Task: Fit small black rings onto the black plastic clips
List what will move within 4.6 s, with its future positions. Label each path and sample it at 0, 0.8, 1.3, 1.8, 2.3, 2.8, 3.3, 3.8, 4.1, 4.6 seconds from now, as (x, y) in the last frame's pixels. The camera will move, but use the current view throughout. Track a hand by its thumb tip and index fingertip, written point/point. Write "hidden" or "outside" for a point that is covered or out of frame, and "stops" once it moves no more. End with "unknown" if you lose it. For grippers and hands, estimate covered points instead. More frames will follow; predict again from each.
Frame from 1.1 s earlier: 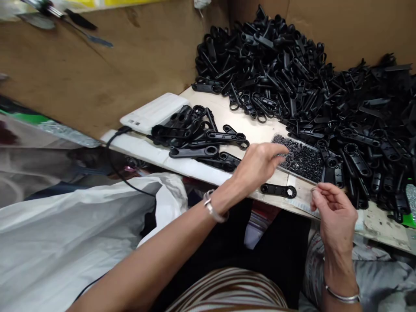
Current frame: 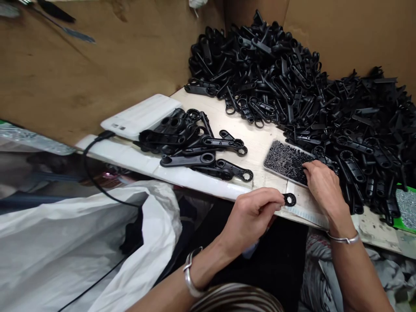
small black ring: hidden (293, 207) (293, 214) (290, 208) (302, 206) (290, 202) hidden hidden hidden hidden
left hand: (279, 201)/(286, 209) (296, 207)/(287, 200) (298, 218)/(290, 208) (289, 211)/(291, 209) (275, 202)/(282, 196) (272, 204)/(281, 201) (275, 205)/(280, 202) (277, 204)/(279, 205) (277, 203)/(279, 205) (277, 203)/(281, 200)
right hand: (309, 170)/(302, 170) (293, 210)/(296, 208) (294, 215)/(295, 217) (295, 213)/(289, 211) (307, 208)/(303, 211) (295, 205)/(291, 209) (290, 205)/(287, 213) (292, 203)/(292, 213) (291, 201)/(290, 211) (298, 201)/(300, 195)

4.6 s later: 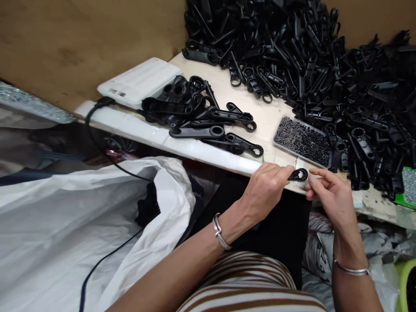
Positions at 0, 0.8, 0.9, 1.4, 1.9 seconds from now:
black plastic clip: (293, 175) (300, 173) (302, 173) (240, 121) hidden
left hand: (288, 177)/(292, 173) (295, 182)/(300, 177) (297, 185)/(303, 180) (239, 130)/(249, 131) (267, 132)/(268, 137)
right hand: (309, 175)/(309, 171) (304, 177)/(302, 168) (305, 177)/(305, 168) (305, 167)/(306, 155) (333, 175)/(331, 174)

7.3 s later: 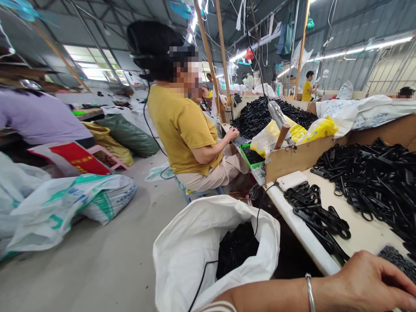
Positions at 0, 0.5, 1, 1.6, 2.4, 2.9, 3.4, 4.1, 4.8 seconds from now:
black plastic clip: hidden (400, 310) (400, 310) (400, 310) (400, 310) (400, 310) (400, 310) (400, 310) outside

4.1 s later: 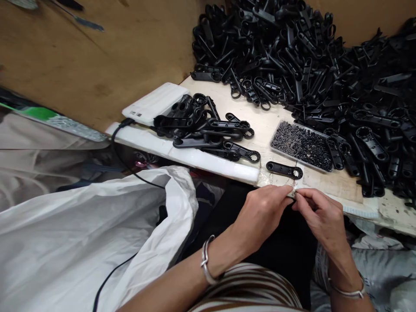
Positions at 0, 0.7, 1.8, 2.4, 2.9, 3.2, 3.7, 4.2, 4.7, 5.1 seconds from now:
black plastic clip: (284, 170) (289, 174) (290, 172) (259, 126) (240, 126) (240, 126) hidden hidden hidden hidden
black plastic clip: hidden (247, 153) (247, 153) (247, 153) (247, 153) (247, 153) (251, 153) (289, 175) hidden hidden
small black ring: (294, 193) (310, 186) (314, 186) (326, 184) (326, 183) (325, 184) (327, 184) stops
left hand: (288, 197)/(293, 198) (283, 176)/(281, 179) (284, 177)/(290, 177) (258, 132)/(269, 131) (343, 137)/(340, 133) (325, 143)/(327, 144) (246, 156)/(248, 159) (289, 180)/(287, 179) (232, 139)/(246, 124) (226, 134)/(252, 122)
right hand: (298, 197)/(293, 198) (312, 189)/(309, 191) (315, 187)/(312, 188) (328, 187)/(324, 187) (328, 187)/(325, 185) (327, 186)/(326, 184) (327, 186)/(328, 184) stops

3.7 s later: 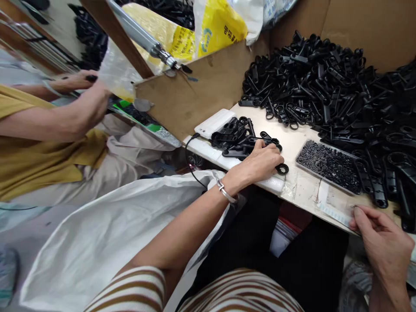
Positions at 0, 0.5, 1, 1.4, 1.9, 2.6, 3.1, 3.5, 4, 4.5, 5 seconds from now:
black plastic clip: (278, 166) (313, 191) hidden hidden hidden hidden hidden hidden hidden hidden hidden
bunch of black plastic clips: (263, 143) (263, 143) (266, 147) (267, 145) (274, 149) (317, 189) (300, 171) stops
black plastic clip: hidden hidden hidden hidden hidden hidden (267, 179) (267, 175) (269, 175) (287, 195) (325, 210)
small black ring: (355, 207) (359, 208) (358, 208) (358, 209) (357, 207) (350, 208) (310, 193) (308, 192) (308, 192) (309, 180) (349, 214)
left hand: (273, 168)/(274, 171) (312, 196)/(310, 195) (263, 153)/(276, 141) (259, 148)/(280, 140) (267, 152)/(284, 145) (309, 181)/(336, 176) (293, 160)/(299, 142) (282, 189)/(267, 169) (268, 184)/(265, 179) (278, 200)/(281, 194) (316, 218)/(313, 213)
right hand: (354, 209)/(356, 208) (359, 209)/(360, 209) (357, 209)/(359, 210) (356, 210)/(358, 209) (355, 209)/(358, 208) (347, 210)/(347, 208) (311, 194)/(309, 194) (310, 194)/(309, 194) (309, 194)/(308, 194) (310, 180)/(309, 181) (351, 216)/(348, 217)

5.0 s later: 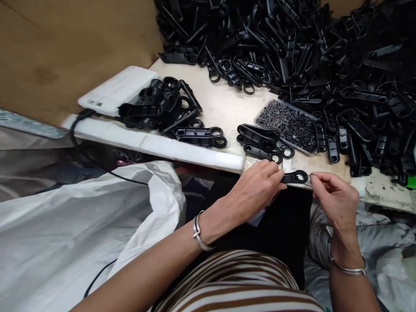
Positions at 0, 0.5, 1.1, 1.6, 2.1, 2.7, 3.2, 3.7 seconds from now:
black plastic clip: (290, 177) (291, 173) (300, 173) (300, 174) (296, 176) (300, 176) (297, 176) (285, 166)
left hand: (282, 186)/(279, 182) (283, 180)/(281, 175) (295, 173)/(294, 179) (297, 171)/(297, 178) (294, 170)/(297, 178) (299, 168)/(303, 175) (299, 186)/(296, 177) (278, 173)/(287, 171)
right hand: (313, 177)/(311, 178) (309, 181)/(306, 184) (310, 181)/(306, 186) (310, 181)/(305, 185) (309, 181)/(306, 184) (310, 177)/(307, 179) (313, 173)/(310, 176) (315, 174)/(311, 175)

